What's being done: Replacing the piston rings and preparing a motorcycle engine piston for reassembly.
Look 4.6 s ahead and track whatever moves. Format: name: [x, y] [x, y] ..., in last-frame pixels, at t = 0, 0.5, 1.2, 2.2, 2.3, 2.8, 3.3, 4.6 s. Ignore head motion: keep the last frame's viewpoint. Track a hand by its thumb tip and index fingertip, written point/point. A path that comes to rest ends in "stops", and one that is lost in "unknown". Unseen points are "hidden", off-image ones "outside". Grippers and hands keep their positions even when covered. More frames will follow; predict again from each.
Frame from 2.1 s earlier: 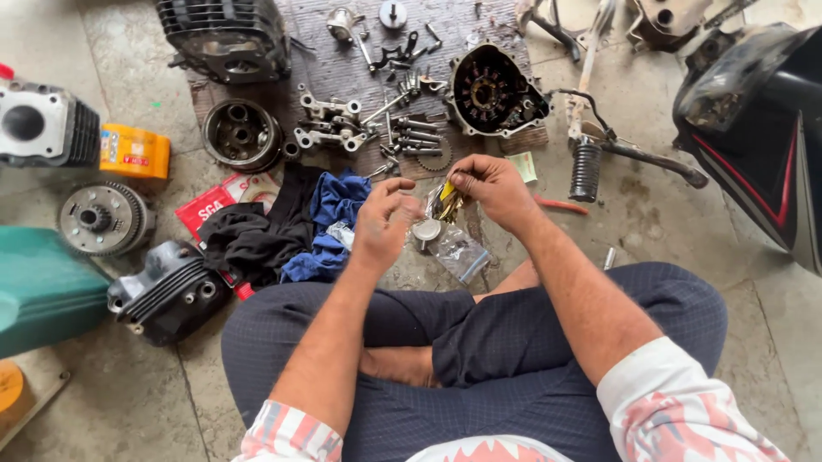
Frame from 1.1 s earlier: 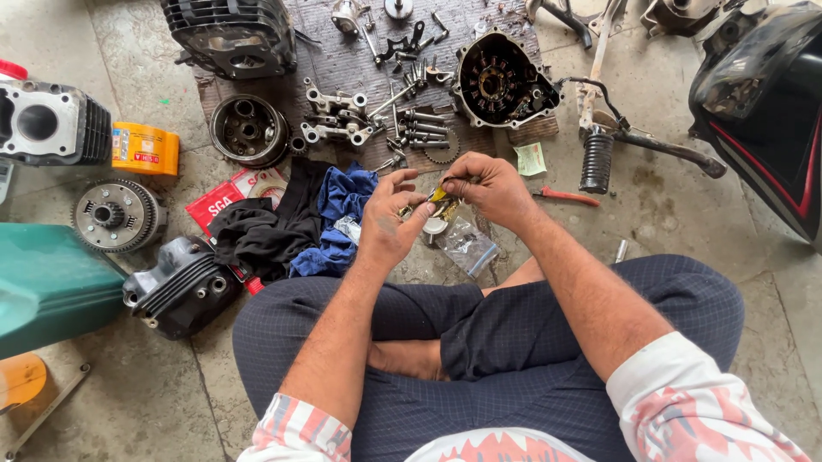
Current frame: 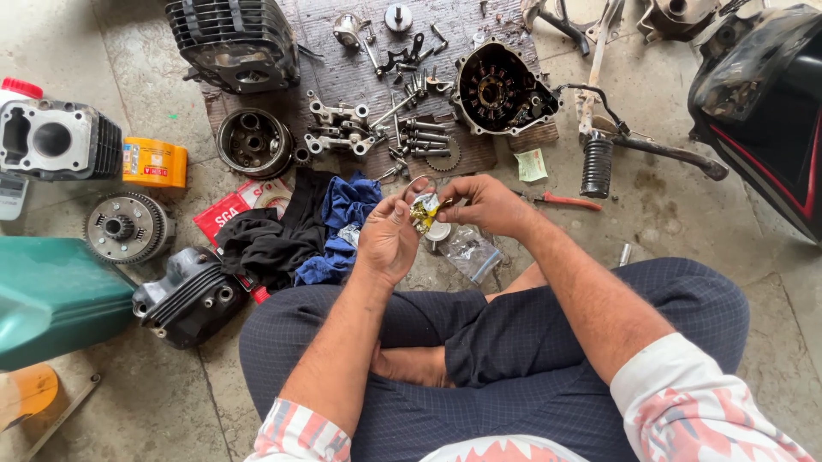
gold and silver foil wrapper: [425, 210] [433, 201] [430, 194] [423, 185] [422, 193] [429, 196] [432, 189] [420, 201]
left hand: [399, 203]/[409, 200] [416, 204]/[420, 197] [437, 208]/[435, 195] [423, 205]/[417, 204] [419, 206]/[416, 207] [408, 202]/[406, 203] [420, 205]/[421, 202] [395, 194]/[407, 189]
right hand: [441, 217]/[435, 209] [447, 206]/[439, 182] [452, 187]/[450, 184] [441, 200]/[443, 193] [439, 208]/[437, 199] [442, 197]/[440, 196] [438, 204]/[438, 204] [438, 199]/[443, 190]

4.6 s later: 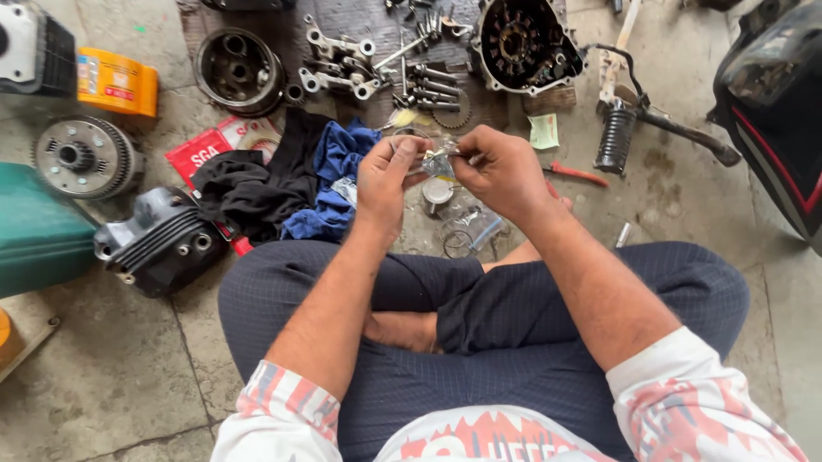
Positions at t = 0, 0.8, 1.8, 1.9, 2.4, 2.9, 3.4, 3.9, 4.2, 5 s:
gold and silver foil wrapper: [434, 159] [535, 166] [522, 166] [516, 166] [493, 190] [457, 194] [456, 180] [574, 210] [588, 216] [588, 216]
left hand: [408, 148]/[422, 144] [443, 210]/[440, 216] [438, 194]/[445, 197] [439, 194]/[444, 197] [426, 176]/[431, 177] [457, 216]/[463, 207] [454, 204]/[458, 193] [456, 205]/[452, 216] [458, 205]/[461, 210] [435, 209]/[436, 218]
right hand: [454, 159]/[461, 150] [562, 168]/[546, 154] [541, 171]/[530, 150] [532, 171]/[523, 149] [518, 203]/[504, 154] [491, 180]/[483, 155] [484, 208]/[480, 154] [599, 175]/[599, 123] [481, 203]/[471, 179] [469, 217]/[465, 209]

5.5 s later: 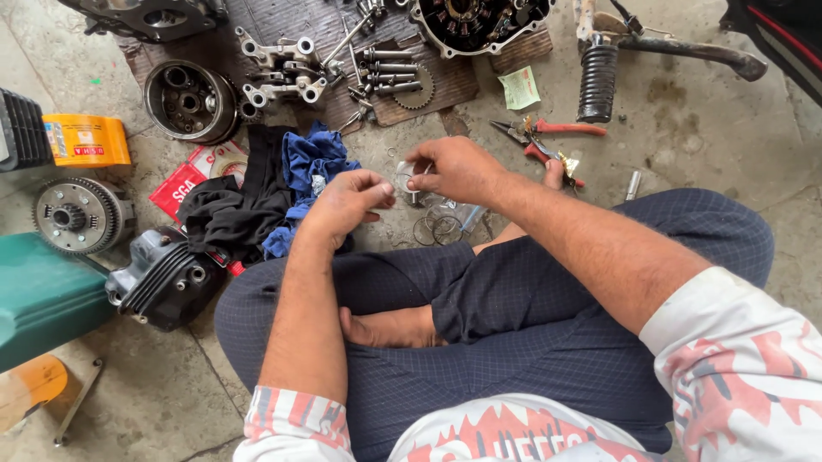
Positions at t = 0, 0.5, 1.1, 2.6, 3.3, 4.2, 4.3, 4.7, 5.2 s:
silver piston with wrist pin: [410, 177] [410, 177] [410, 177] [414, 176] [386, 155] [393, 145] [399, 146] [406, 144] [412, 147]
thin metal piston ring: hidden hidden hidden [464, 180] [453, 151] [428, 150] [427, 149] [407, 150] [407, 144]
left hand: [390, 188]/[391, 196] [369, 186]/[362, 184] [362, 181]/[343, 161] [404, 191]/[403, 155] [356, 157]/[370, 126] [373, 159]/[389, 143] [373, 157]/[396, 142] [375, 164]/[388, 117] [377, 159]/[388, 112]
right hand: [411, 182]/[413, 164] [427, 175]/[432, 154] [439, 226]/[444, 223] [463, 154]/[463, 155] [469, 149]/[464, 140] [448, 155]/[444, 149] [443, 157]/[440, 148] [427, 173]/[421, 160] [426, 167]/[419, 153]

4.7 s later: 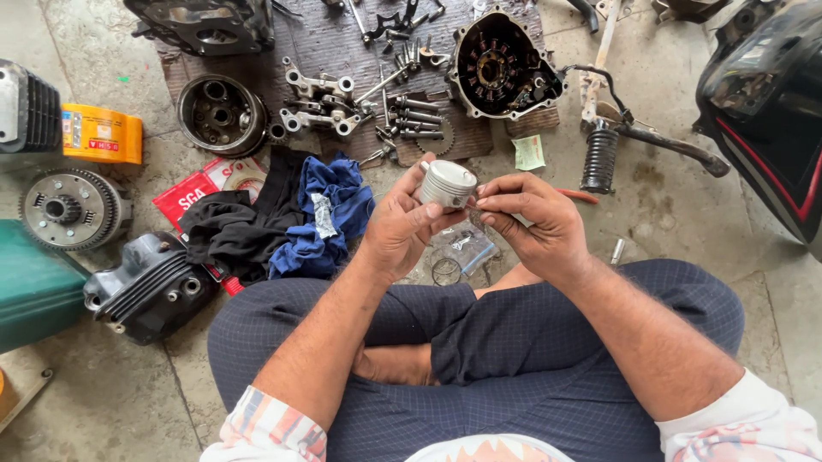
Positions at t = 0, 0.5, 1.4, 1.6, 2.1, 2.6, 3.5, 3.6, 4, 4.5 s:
silver piston with wrist pin: [447, 185] [452, 188] [448, 193] [447, 194] [452, 194] [456, 219] [463, 245] [463, 245] [464, 244] [456, 230]
thin metal piston ring: [467, 195] [466, 189] [455, 195] [454, 196] [457, 190] [468, 216] [473, 245] [473, 245] [474, 245] [467, 232]
left hand: [435, 204]/[444, 159] [435, 199]/[445, 154] [449, 205]/[445, 159] [440, 198]/[445, 161] [439, 205]/[448, 161] [460, 249]/[451, 161] [465, 272]/[479, 196] [463, 274]/[480, 198] [463, 273]/[481, 195] [459, 251]/[473, 189]
right hand: [484, 220]/[480, 207] [480, 213]/[479, 200] [478, 215]/[468, 203] [472, 212]/[470, 202] [472, 221]/[498, 167] [485, 213]/[475, 196] [491, 231]/[484, 229] [492, 232]/[485, 231] [490, 229]/[479, 227] [501, 229]/[465, 208]

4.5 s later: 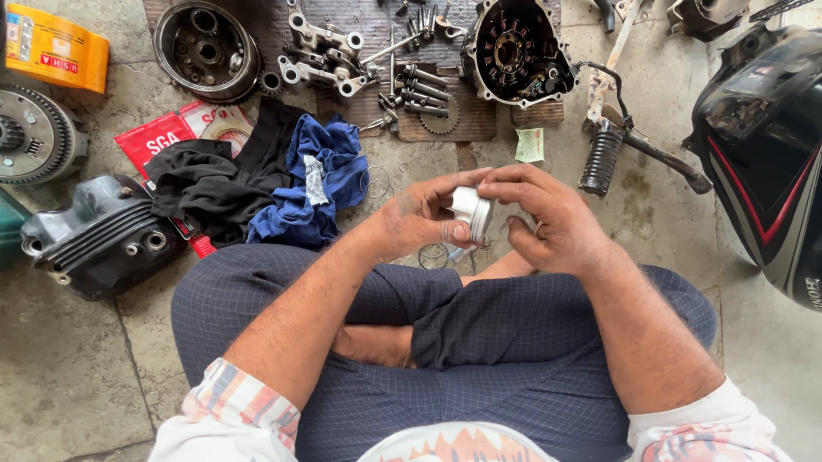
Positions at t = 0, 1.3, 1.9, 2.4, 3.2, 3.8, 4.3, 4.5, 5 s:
silver piston with wrist pin: [470, 213] [468, 202] [443, 155] [352, 104] [414, 132] [456, 170] [453, 171] [456, 169] [461, 172]
thin metal piston ring: hidden hidden hidden [409, 217] [465, 160] [515, 154] [491, 177] [509, 173] [501, 183]
left hand: [471, 235]/[490, 173] [472, 231]/[480, 157] [458, 192]/[454, 128] [365, 115]/[334, 72] [412, 151]/[405, 98] [439, 173]/[467, 143] [444, 176]/[474, 153] [449, 172]/[469, 145] [455, 182]/[464, 143]
right hand: [515, 219]/[484, 192] [477, 231]/[479, 175] [479, 204]/[502, 130] [404, 220]/[405, 211] [469, 162]/[472, 160] [542, 166]/[548, 154] [512, 189]/[515, 182] [510, 196]/[516, 192] [519, 196]/[525, 187]

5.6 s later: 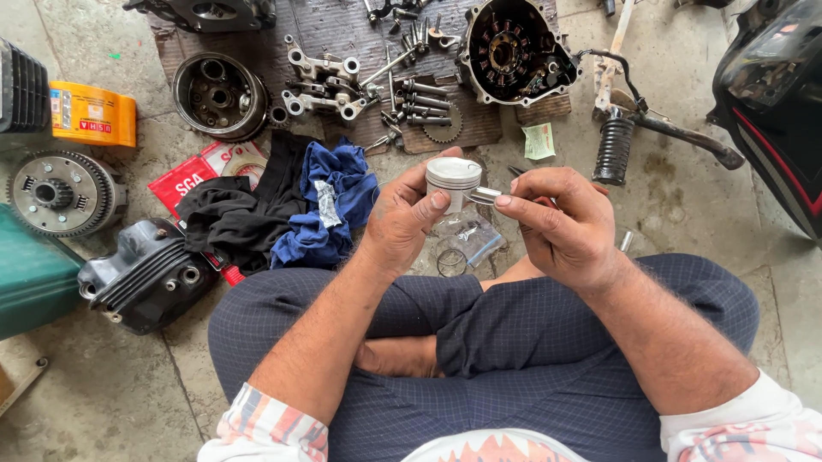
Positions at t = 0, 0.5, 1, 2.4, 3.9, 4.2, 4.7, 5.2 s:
thin metal piston ring: [475, 190] [473, 191] [472, 192] [471, 186] [459, 183] [455, 182] [451, 180] [446, 174]
left hand: [442, 194]/[455, 153] [441, 195]/[454, 154] [442, 196]/[455, 154] [442, 195]/[454, 155] [443, 197]/[438, 162] [440, 193]/[451, 171] [415, 181]/[455, 159] [437, 192]/[439, 164]
right hand: [512, 200]/[496, 200] [514, 200]/[499, 199] [514, 203]/[498, 202] [512, 196]/[500, 190] [481, 198]/[492, 182] [476, 204]/[487, 191] [472, 206]/[479, 193] [463, 208]/[467, 192]

